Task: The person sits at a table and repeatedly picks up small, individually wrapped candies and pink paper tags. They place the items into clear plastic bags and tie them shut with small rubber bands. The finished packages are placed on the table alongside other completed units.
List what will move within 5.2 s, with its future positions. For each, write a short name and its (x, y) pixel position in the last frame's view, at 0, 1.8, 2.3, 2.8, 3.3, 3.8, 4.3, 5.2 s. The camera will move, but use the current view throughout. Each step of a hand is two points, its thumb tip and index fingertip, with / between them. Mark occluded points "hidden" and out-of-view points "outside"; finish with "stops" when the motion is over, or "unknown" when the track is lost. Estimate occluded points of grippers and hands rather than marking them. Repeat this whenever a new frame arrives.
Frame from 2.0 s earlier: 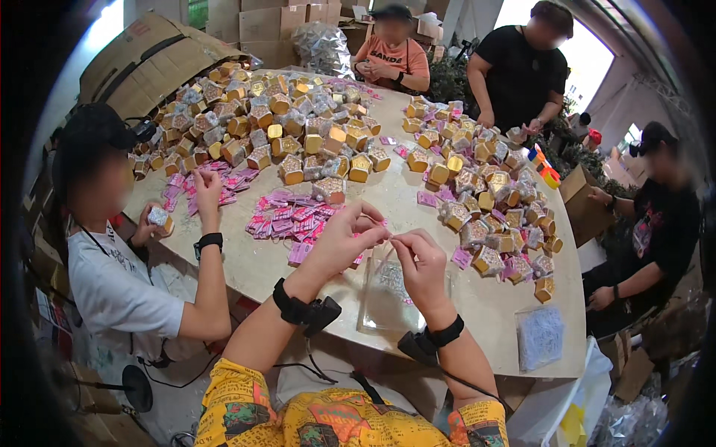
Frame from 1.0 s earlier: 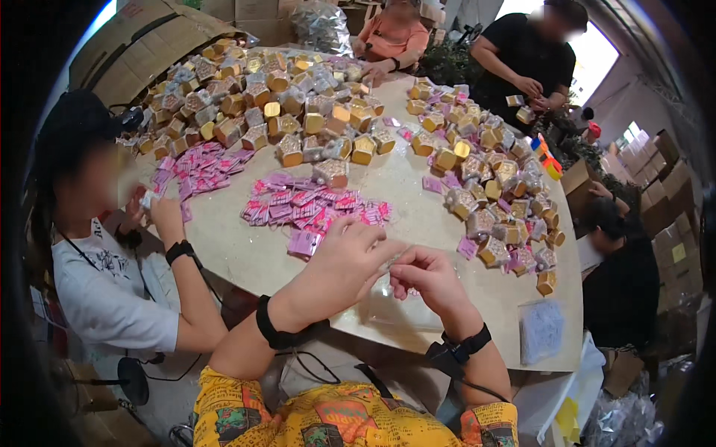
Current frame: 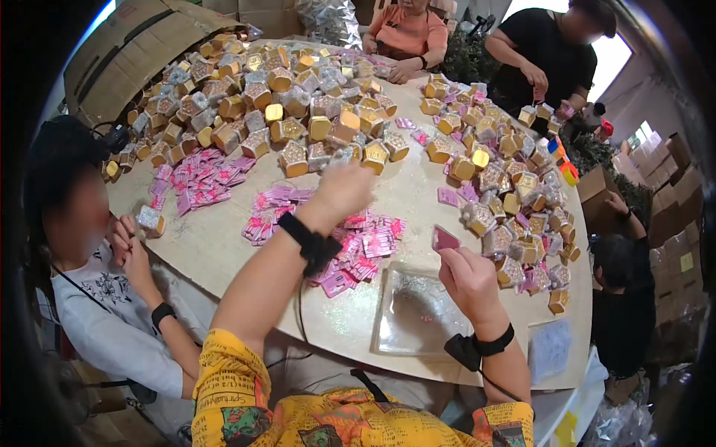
gold glitter house ornament: hidden (377, 202) (388, 208) (393, 209) (378, 214) (496, 235) hidden hidden
pink paper tag: (444, 238) hidden hidden hidden (405, 255) (465, 249) hidden hidden
pink paper tag: hidden hidden hidden hidden hidden hidden (428, 261) (402, 265)
left hand: (369, 196)/(364, 181) (365, 186)/(371, 188) (376, 192)/(381, 189) (382, 192)/(385, 191) (371, 197)/(380, 201) (381, 224)/(380, 216) (433, 253)/(430, 247) (411, 252)/(421, 247)
right hand: (444, 262)/(443, 256) (399, 233)/(405, 232) (407, 236)/(413, 236) (408, 231)/(412, 232) (400, 234)/(400, 238) (468, 251)/(470, 246) (445, 248)/(445, 246) (452, 289)/(448, 289)

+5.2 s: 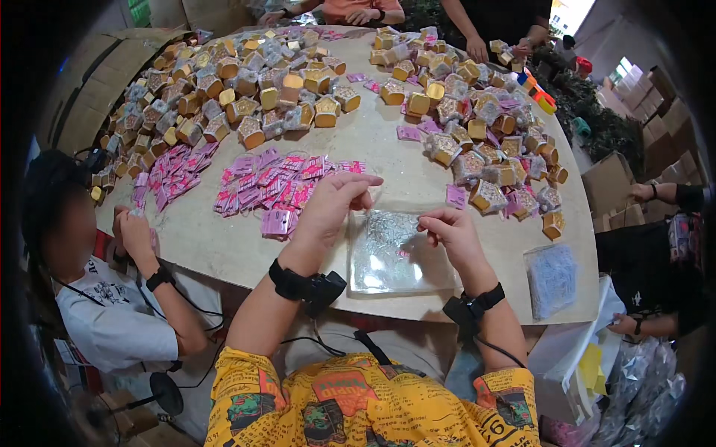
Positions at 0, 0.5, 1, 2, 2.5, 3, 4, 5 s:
pink paper tag: (360, 201) (384, 210) (389, 211) (394, 217) (407, 239) (398, 230) (413, 185) (432, 181)
left hand: (365, 186)/(378, 180) (388, 206)/(402, 197) (393, 213)/(407, 199) (389, 210)/(401, 198) (388, 205)/(392, 205) (388, 214)/(396, 209) (391, 212)/(388, 213) (300, 89)/(299, 73)
right hand: (423, 220)/(420, 221) (423, 227)/(424, 222) (431, 243)/(428, 240) (418, 211)/(415, 210) (413, 203)/(409, 200) (406, 202)/(398, 201) (408, 216)/(406, 209) (435, 196)/(436, 192)

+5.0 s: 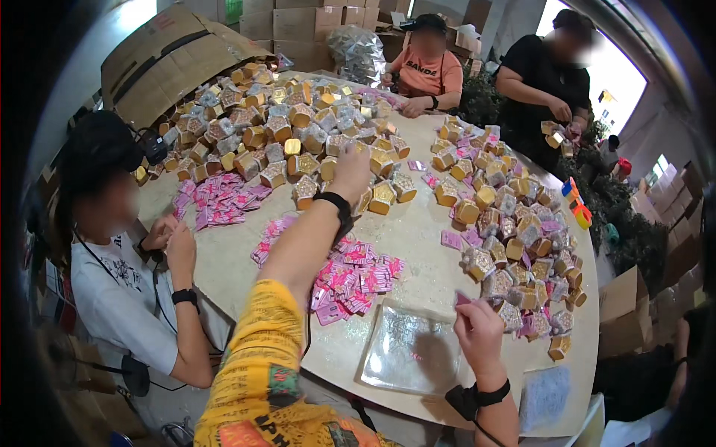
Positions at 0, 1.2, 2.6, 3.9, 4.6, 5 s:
gold glitter house ornament: hidden (373, 254) (381, 281) (477, 266) stops
pink paper tag: (462, 299) hidden (407, 332) hidden hidden hidden
pink paper tag: hidden hidden hidden hidden (404, 278) (420, 288)
left hand: (364, 165)/(367, 148) (366, 238)/(379, 241) (378, 263)/(387, 268) (380, 283)/(374, 266) (405, 279)/(407, 275) (419, 289)/(421, 291)
right hand: (460, 313)/(462, 310) (406, 284)/(408, 283) (402, 309)/(408, 311) (414, 343)/(416, 340) (435, 342)/(432, 338) (452, 333)/(447, 330)

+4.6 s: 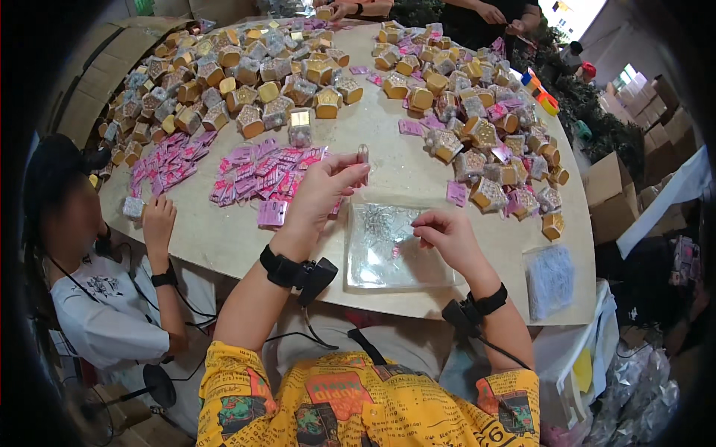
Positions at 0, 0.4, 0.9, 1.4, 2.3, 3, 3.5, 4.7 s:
pink paper tag: (364, 165) (384, 173) (382, 176) (388, 184) (383, 186) (385, 192) (384, 192) (431, 240)
left hand: (364, 165)/(367, 163) (383, 174)/(386, 177) (381, 176)/(385, 182) (386, 183)/(391, 187) (380, 180)/(389, 189) (384, 186)/(389, 196) (386, 185)/(392, 192) (423, 229)/(431, 212)
right hand: (418, 231)/(414, 227) (433, 215)/(426, 213) (431, 232)/(423, 223) (430, 226)/(429, 213) (419, 229)/(418, 220) (423, 245)/(422, 247) (423, 216)/(426, 214) (441, 218)/(438, 221)

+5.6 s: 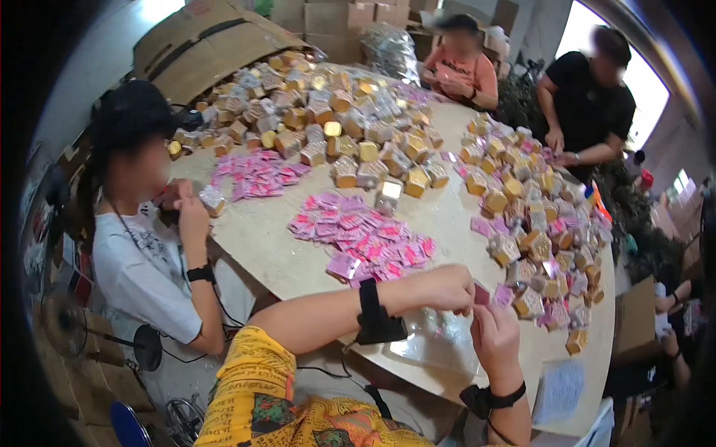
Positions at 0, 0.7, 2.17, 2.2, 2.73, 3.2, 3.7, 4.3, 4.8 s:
gold glitter house ornament: (388, 197) (366, 172) (432, 244) (433, 244) (436, 247) (436, 253) (446, 261) hidden hidden
pink paper tag: (480, 295) (505, 303) hidden hidden hidden (453, 287) (444, 300) hidden hidden
left hand: (468, 306)/(462, 309) (385, 192)/(381, 175) (422, 230)/(420, 224) (423, 231)/(419, 223) (429, 234)/(417, 226) (423, 240)/(419, 235) (433, 250)/(431, 242) (363, 260)/(356, 250) (381, 251)/(375, 250)
right hand: (477, 314)/(477, 305) (484, 321)/(487, 317) (454, 264)/(457, 262) (455, 264)/(457, 263) (456, 265)/(461, 267) (453, 277)/(452, 274) (451, 280)/(455, 283) (445, 331)/(451, 319) (458, 323)/(459, 323)

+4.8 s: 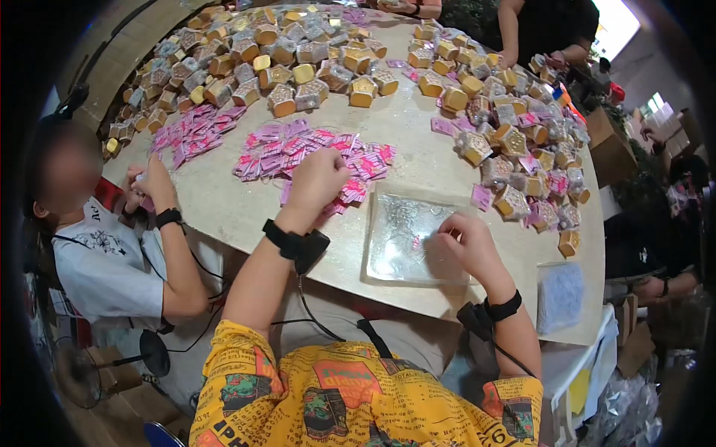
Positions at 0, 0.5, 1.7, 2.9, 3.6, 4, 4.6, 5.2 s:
gold glitter house ornament: (361, 92) (361, 92) (361, 92) (361, 92) (362, 87) (364, 50) (371, 164) (365, 173)
pink paper tag: hidden (339, 151) (384, 163) hidden hidden hidden hidden hidden
left hand: (345, 170)/(339, 170) (339, 172)/(341, 172) (404, 173)/(405, 163) (449, 176)/(447, 181) (366, 93)/(359, 78) (357, 39)/(363, 51) (378, 194)/(376, 146) (371, 184)/(374, 153)
right hand: (444, 236)/(444, 236) (450, 223)/(453, 220) (428, 159)/(422, 158) (460, 185)/(461, 174) (500, 212)/(503, 205) (500, 186)/(501, 182) (421, 173)/(421, 166) (397, 180)/(400, 175)

